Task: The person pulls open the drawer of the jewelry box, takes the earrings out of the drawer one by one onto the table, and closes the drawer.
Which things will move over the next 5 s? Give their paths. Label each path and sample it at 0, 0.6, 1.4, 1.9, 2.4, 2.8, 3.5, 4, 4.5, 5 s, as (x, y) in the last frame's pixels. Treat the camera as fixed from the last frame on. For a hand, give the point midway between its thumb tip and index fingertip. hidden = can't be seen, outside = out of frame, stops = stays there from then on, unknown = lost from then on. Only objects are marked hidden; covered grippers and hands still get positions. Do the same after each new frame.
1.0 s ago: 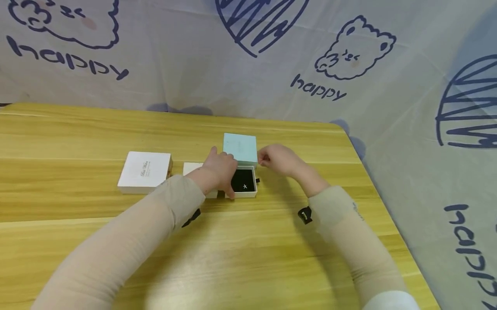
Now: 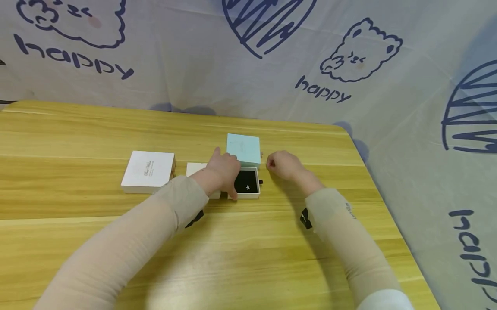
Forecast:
small silver star earring: (248, 187) (248, 187) hidden hidden (247, 187) (249, 184) (270, 170) (275, 169) stops
right hand: (266, 167) (271, 164) (250, 186) (248, 186) (248, 185) (250, 182) (267, 170) (275, 169) stops

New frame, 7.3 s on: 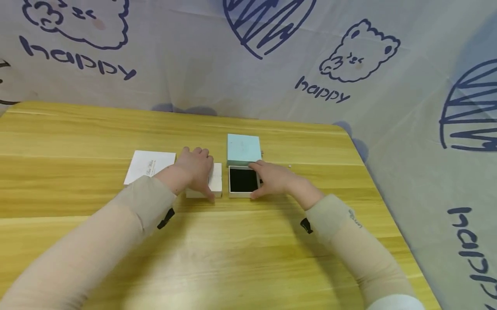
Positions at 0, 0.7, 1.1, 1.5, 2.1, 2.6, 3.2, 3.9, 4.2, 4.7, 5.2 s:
cream jewelry box sleeve: (204, 180) (208, 181) (208, 181) (208, 182) (208, 181) (209, 181) (209, 181) (209, 181) (208, 181) (207, 179) (205, 167)
cream drawer with black lining: (244, 182) (245, 182) (241, 182) (236, 182) (232, 182) (232, 182) (229, 181) (227, 181) (226, 181) (224, 179) (221, 167)
left hand: (213, 179) (210, 182) (210, 182) (210, 183) (210, 183) (210, 183) (210, 183) (210, 183) (210, 183) (207, 181) (205, 169)
right hand: (247, 178) (248, 178) (245, 179) (239, 178) (232, 178) (234, 178) (227, 178) (222, 176) (219, 178) (221, 178) (225, 183)

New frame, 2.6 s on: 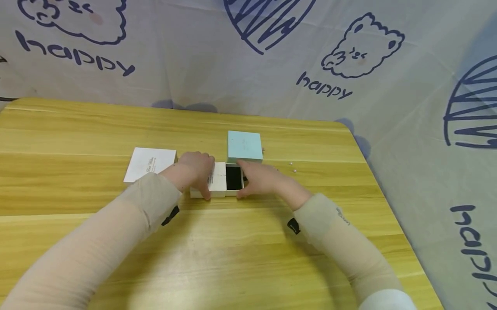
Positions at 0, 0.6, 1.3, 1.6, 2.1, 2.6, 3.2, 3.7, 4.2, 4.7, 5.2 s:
cream jewelry box sleeve: (209, 179) (209, 179) (209, 179) (209, 179) (207, 176) (206, 164) (204, 147) stops
cream drawer with black lining: (233, 180) (230, 179) (228, 179) (227, 179) (224, 176) (222, 165) (219, 148) stops
white jewelry box sleeve: (150, 167) (150, 167) (150, 167) (150, 167) (150, 167) (150, 167) (150, 167) (150, 167) (150, 167) (163, 169) (172, 178)
tan drawer with black lining: hidden hidden hidden hidden hidden hidden hidden hidden hidden (176, 170) (188, 180)
left hand: (210, 181) (210, 181) (210, 180) (210, 180) (207, 178) (205, 166) (203, 151) (200, 149) (193, 158) (163, 171) (177, 180)
right hand: (235, 175) (228, 176) (223, 173) (219, 176) (221, 176) (225, 181) stops

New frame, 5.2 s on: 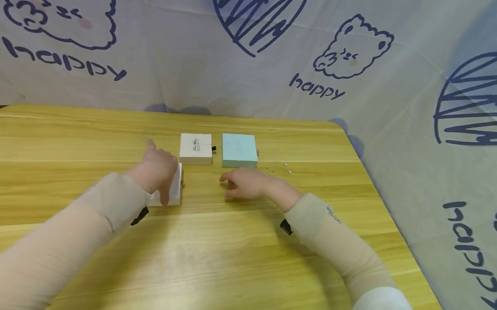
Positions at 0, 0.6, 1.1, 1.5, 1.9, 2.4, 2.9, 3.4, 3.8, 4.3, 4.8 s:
white jewelry box sleeve: (160, 183) (190, 188) (197, 186) stops
tan drawer with black lining: (182, 183) (212, 187) (218, 187) hidden hidden hidden hidden (221, 187) (224, 187) (227, 187) (231, 187)
left hand: (171, 184) (200, 185) (207, 184) stops
right hand: (222, 186) (225, 182) (222, 181) (219, 181) (218, 182) (219, 184) (223, 186) (230, 185) (237, 184) (242, 183) (248, 184)

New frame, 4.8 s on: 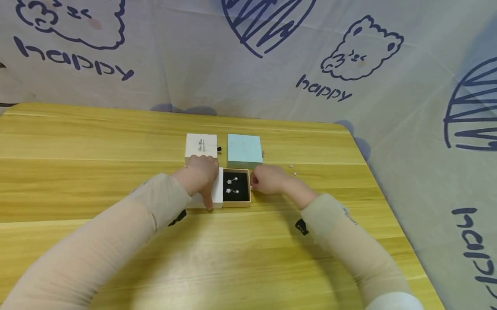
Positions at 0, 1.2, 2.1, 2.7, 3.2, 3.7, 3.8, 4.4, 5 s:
tan drawer with black lining: (236, 188) (239, 188) (249, 188) (244, 187) stops
left hand: (212, 186) (212, 186) (212, 186) (205, 186) (214, 185) (231, 186) stops
right hand: (253, 185) (256, 187) (267, 185) (264, 184) (262, 184) (260, 183) (261, 182) (243, 178) (241, 177)

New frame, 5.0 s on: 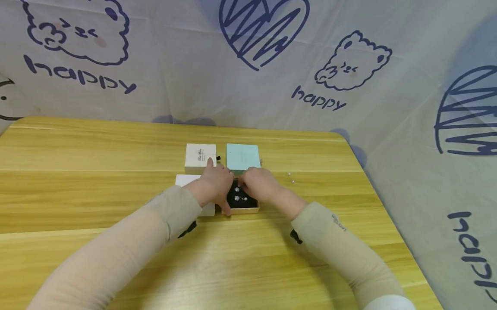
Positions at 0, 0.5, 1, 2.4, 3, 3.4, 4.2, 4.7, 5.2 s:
flower and pearl earring: (238, 189) (249, 179) (271, 179) (278, 185) hidden hidden (281, 187) hidden hidden
flower and pearl earring: (240, 199) (240, 199) (240, 199) (240, 199) (240, 199) (240, 199) (238, 198) (240, 196) (261, 179)
right hand: (240, 185) (249, 174) (270, 174) (279, 184) (261, 179) (243, 195) (242, 197) (243, 192) (262, 178)

